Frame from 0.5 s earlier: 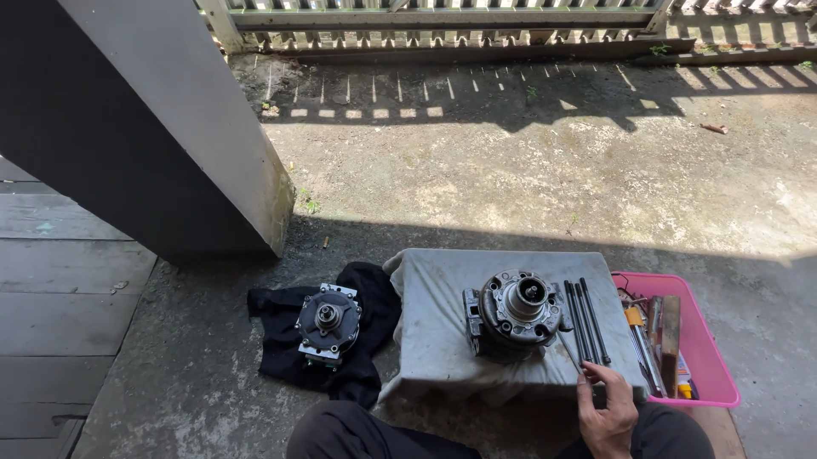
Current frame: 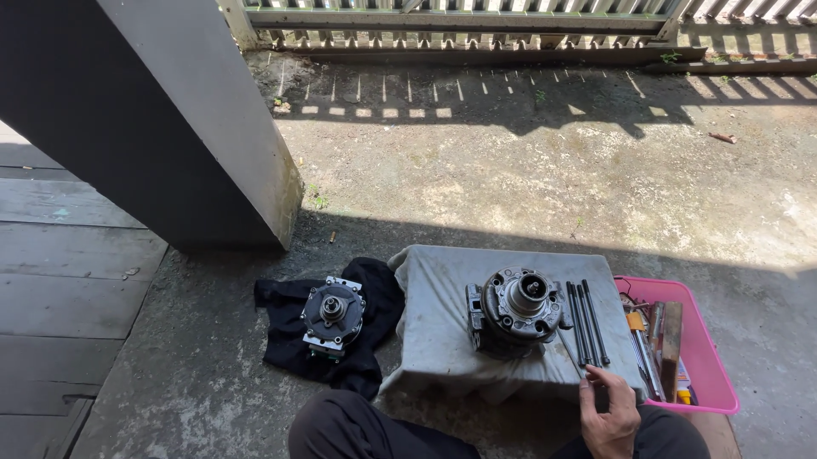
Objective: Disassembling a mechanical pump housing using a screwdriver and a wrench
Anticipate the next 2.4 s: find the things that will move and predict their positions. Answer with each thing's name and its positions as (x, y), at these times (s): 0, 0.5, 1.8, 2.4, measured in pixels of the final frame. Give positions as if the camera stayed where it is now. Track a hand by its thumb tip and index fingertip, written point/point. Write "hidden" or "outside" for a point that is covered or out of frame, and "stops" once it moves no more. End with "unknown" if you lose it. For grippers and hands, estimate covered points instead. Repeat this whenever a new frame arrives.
right hand: (577, 447)/(582, 430) (569, 370)/(571, 357) (576, 361)/(580, 343) (590, 360)/(595, 341)

